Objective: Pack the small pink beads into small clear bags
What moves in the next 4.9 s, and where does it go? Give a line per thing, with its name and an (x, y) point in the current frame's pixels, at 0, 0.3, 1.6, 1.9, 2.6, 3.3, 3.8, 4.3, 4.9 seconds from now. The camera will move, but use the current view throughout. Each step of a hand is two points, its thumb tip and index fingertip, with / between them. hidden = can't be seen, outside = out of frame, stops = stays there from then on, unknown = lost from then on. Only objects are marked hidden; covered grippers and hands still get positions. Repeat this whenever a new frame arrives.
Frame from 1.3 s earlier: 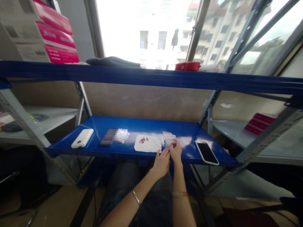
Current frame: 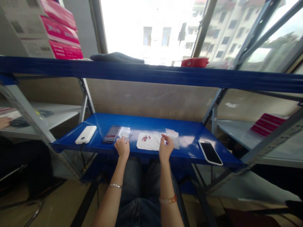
small clear zip bag: (124, 134) (125, 134) (146, 145) (147, 144) (144, 145) stops
left hand: (127, 140)/(126, 137) (124, 140)/(125, 135) (148, 144)/(148, 140) (148, 143)/(149, 139) (144, 143)/(147, 141) (145, 145)/(145, 142) (148, 145)/(147, 140) (144, 143)/(141, 140) (144, 144)/(143, 142)
right hand: (163, 138)/(161, 135) (161, 141)/(159, 139) (151, 141)/(149, 141) (150, 141)/(149, 141) (146, 140)/(143, 141) (146, 143)/(144, 144) (147, 140)/(149, 146) (146, 142)/(146, 147) (146, 144)/(145, 144)

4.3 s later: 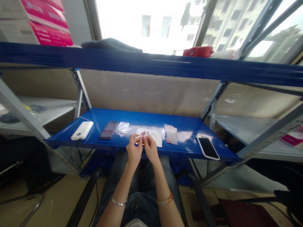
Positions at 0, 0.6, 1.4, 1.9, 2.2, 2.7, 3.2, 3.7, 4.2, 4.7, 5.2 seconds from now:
small clear zip bag: (141, 140) (142, 141) (142, 146) (135, 141) (132, 137) (134, 139) stops
left hand: (142, 139)/(139, 136) (142, 139)/(141, 137) (143, 151)/(147, 139) (142, 143)/(138, 134) (138, 139)/(130, 132) (140, 141)/(133, 132) (140, 140)/(134, 132) (139, 137)/(135, 132) (143, 140)/(138, 133) (141, 139)/(138, 133) (140, 139)/(137, 133)
right hand: (144, 138)/(144, 143) (144, 140)/(143, 140) (144, 149)/(142, 142) (149, 140)/(147, 137) (143, 135)/(142, 134) (141, 132)/(142, 132) (148, 130)/(147, 130) (150, 133)/(150, 134) (146, 130)/(145, 130) (149, 131)/(149, 129) (151, 131)/(150, 132)

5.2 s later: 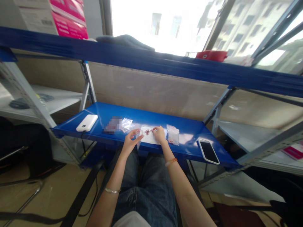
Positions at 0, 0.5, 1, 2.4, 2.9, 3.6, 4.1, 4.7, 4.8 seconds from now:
right hand: (154, 130)/(152, 130) (145, 129)/(145, 130) (155, 131)/(151, 128) (146, 127)/(144, 128) (152, 132)/(150, 129) (146, 130)/(146, 130) (147, 125)/(149, 127) (148, 123)/(147, 127) (145, 125)/(145, 129)

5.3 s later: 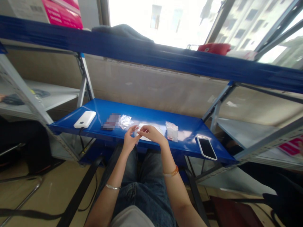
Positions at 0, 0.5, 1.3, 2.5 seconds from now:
small clear zip bag: (137, 134) (140, 135) (143, 136) (153, 141)
left hand: (143, 133)/(138, 126) (138, 129)/(137, 129) (141, 130)/(140, 132) (153, 133)/(154, 134)
right hand: (139, 131)/(140, 134) (148, 130)/(146, 126) (151, 132)/(150, 133) (156, 134)/(155, 135)

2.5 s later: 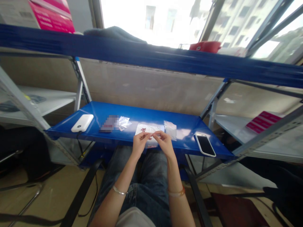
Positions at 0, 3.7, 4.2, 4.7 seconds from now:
small clear zip bag: (151, 141) (172, 135) stops
right hand: (154, 134)/(153, 135) (174, 131)/(176, 129) stops

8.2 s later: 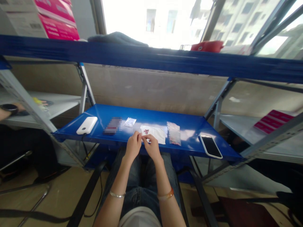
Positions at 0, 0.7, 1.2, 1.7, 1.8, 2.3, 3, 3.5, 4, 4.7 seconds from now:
small clear zip bag: (142, 138) (144, 139) (144, 137) (140, 138) (140, 138) (136, 138) (135, 136) stops
left hand: (141, 134)/(141, 139) (143, 136)/(142, 140) (144, 137)/(143, 141) (140, 138)/(143, 131) (139, 141)/(144, 130) (141, 141)/(138, 130) (140, 135)/(137, 130) (141, 139)/(137, 130) (141, 136)/(137, 130) (141, 136)/(137, 129)
right hand: (144, 137)/(141, 138) (145, 136)/(142, 136) (148, 136)/(148, 134) (143, 140)/(145, 133) (142, 141)/(144, 134) (150, 137)/(149, 133) (147, 133)/(147, 133) (147, 130)/(147, 131) (146, 126)/(145, 126) (142, 125)/(143, 126)

